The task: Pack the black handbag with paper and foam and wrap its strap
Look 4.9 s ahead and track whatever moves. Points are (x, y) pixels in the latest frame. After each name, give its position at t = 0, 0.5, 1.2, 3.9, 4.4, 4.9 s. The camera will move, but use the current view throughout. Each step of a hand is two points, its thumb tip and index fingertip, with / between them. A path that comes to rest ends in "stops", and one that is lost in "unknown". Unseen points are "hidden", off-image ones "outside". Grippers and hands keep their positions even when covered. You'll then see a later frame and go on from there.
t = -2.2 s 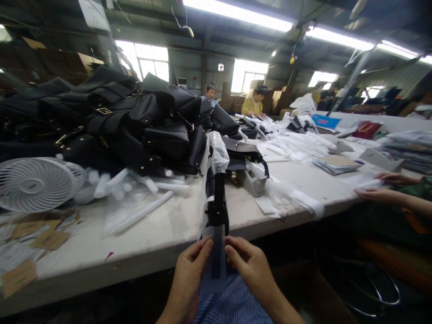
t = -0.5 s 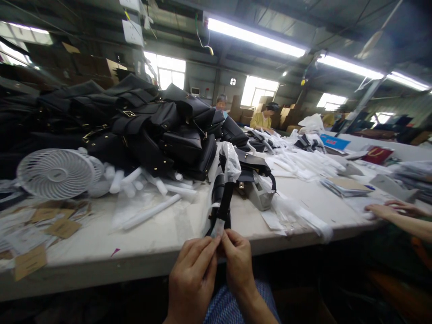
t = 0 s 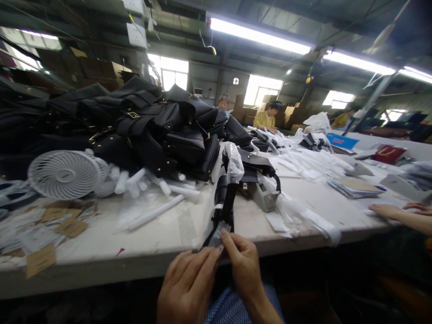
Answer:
black handbag with wrapped handle: (225, 193) (226, 197) (230, 199) hidden hidden (226, 205)
translucent protective wrap strip: (217, 240) (210, 271) (215, 242) hidden hidden (217, 247)
piece of clear tape: hidden hidden hidden hidden (278, 201) (237, 234)
left hand: (208, 267)/(216, 251) (187, 279)/(191, 268) (223, 242)/(213, 231) unknown
right hand: (222, 231)/(222, 254) (224, 231)/(227, 254) (226, 234)/(214, 238) (279, 180)/(276, 183) (277, 196)/(276, 202) (240, 233)/(238, 240)

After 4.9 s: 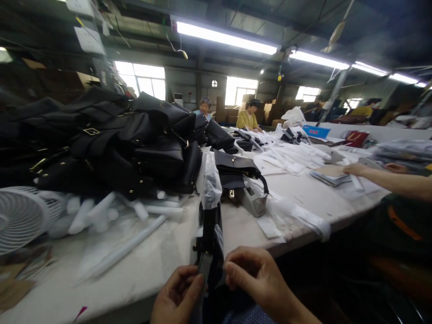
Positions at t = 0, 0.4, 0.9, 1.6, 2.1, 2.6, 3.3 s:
black handbag with wrapped handle: (210, 225) (208, 213) (207, 219) (203, 225) (203, 221) (197, 207) (198, 215)
translucent protective wrap strip: (202, 283) (197, 298) (196, 299) (196, 304) (197, 308) outside outside
piece of clear tape: (222, 265) (203, 265) (203, 272) hidden hidden hidden hidden
left hand: (204, 274)/(200, 273) (203, 279)/(201, 275) (197, 281)/(199, 276) (200, 283)/(204, 286) (199, 286)/(202, 290) (199, 288)/(198, 291) (190, 288)/(195, 294)
right hand: (224, 265)/(224, 273) (203, 260)/(212, 277) (210, 275)/(208, 275) (206, 269)/(208, 270) (207, 273)/(212, 277) (177, 276)/(175, 271) (201, 286)/(182, 289)

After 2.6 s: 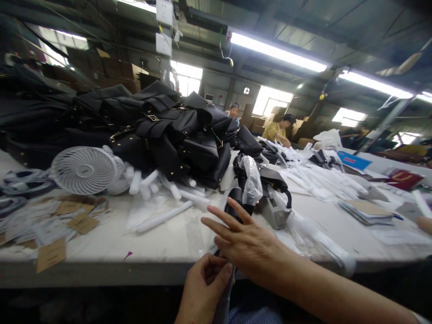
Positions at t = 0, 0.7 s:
translucent protective wrap strip: (225, 293) (215, 290)
right hand: (219, 249)/(215, 246) (241, 262)/(224, 260)

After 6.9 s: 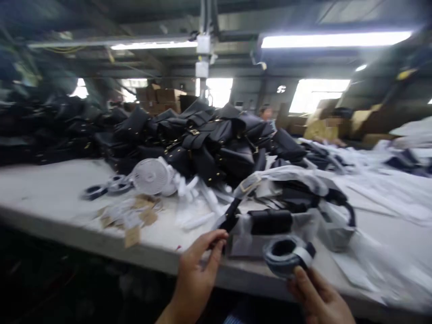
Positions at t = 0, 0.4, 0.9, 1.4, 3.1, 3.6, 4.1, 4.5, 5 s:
black handbag with wrapped handle: (273, 225) (263, 228) (266, 227) (263, 225) hidden hidden (254, 219) (256, 221) (253, 224)
coiled black strap in plastic: (287, 256) (285, 221) (289, 190) (289, 188) hidden hidden (259, 186) (267, 184) (273, 181)
small cardboard strip: hidden hidden hidden hidden hidden hidden (306, 248) (286, 215) (275, 194)
left hand: (223, 244)/(228, 236) (262, 165)/(258, 169) (282, 173)/(276, 174) (285, 173)/(276, 183) unknown
right hand: (297, 269)/(286, 258) (291, 224)/(278, 221) (286, 193)/(274, 184) (287, 188)/(274, 177) unknown

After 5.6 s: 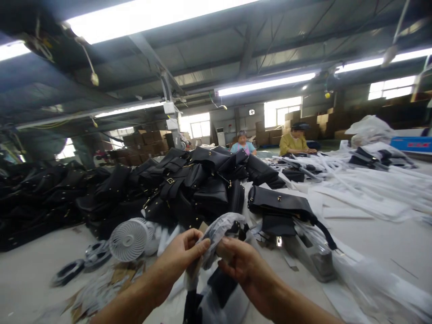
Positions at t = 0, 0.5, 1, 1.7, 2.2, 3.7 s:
black handbag with wrapped handle: (217, 288) (213, 288) (209, 295) (229, 266) (236, 266) (240, 268)
coiled black strap in plastic: (215, 240) (212, 242) (206, 246) (212, 246) (214, 245) (221, 243)
small cardboard strip: (204, 228) (201, 233) (204, 244) (202, 237) (208, 246) (214, 249)
left hand: (213, 237)/(208, 243) (209, 242)/(204, 239) (203, 244)/(205, 240) (208, 249)/(209, 240) (213, 254)/(212, 244) (212, 257)/(213, 243)
right hand: (223, 237)/(213, 238) (213, 238)/(209, 240) (220, 243)/(211, 242) (212, 251)/(206, 248) (213, 247)/(209, 249) (217, 245)/(216, 254)

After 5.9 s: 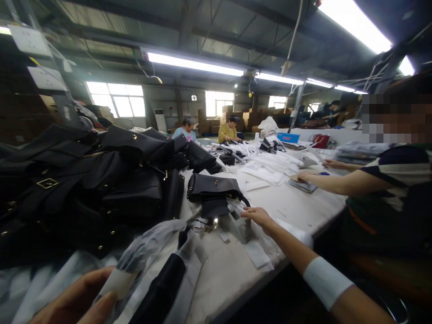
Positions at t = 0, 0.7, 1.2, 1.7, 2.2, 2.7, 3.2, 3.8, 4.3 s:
coiled black strap in plastic: hidden hidden (133, 274) (132, 280) (135, 284) (130, 283) (127, 284) (129, 280) (131, 276)
small cardboard strip: hidden hidden (126, 285) (127, 288) (129, 294) (123, 292) (119, 294) (121, 290) (128, 279)
piece of clear tape: hidden (248, 231) (141, 309) (129, 293) hidden hidden hidden hidden hidden
right hand: (240, 212)/(241, 216) (246, 229)/(246, 235) (147, 307)/(147, 313) (129, 293)/(141, 304) (132, 298)/(131, 289) (124, 298)/(123, 283) (126, 298)/(130, 285) (142, 279)/(147, 271) (136, 272)/(158, 233)

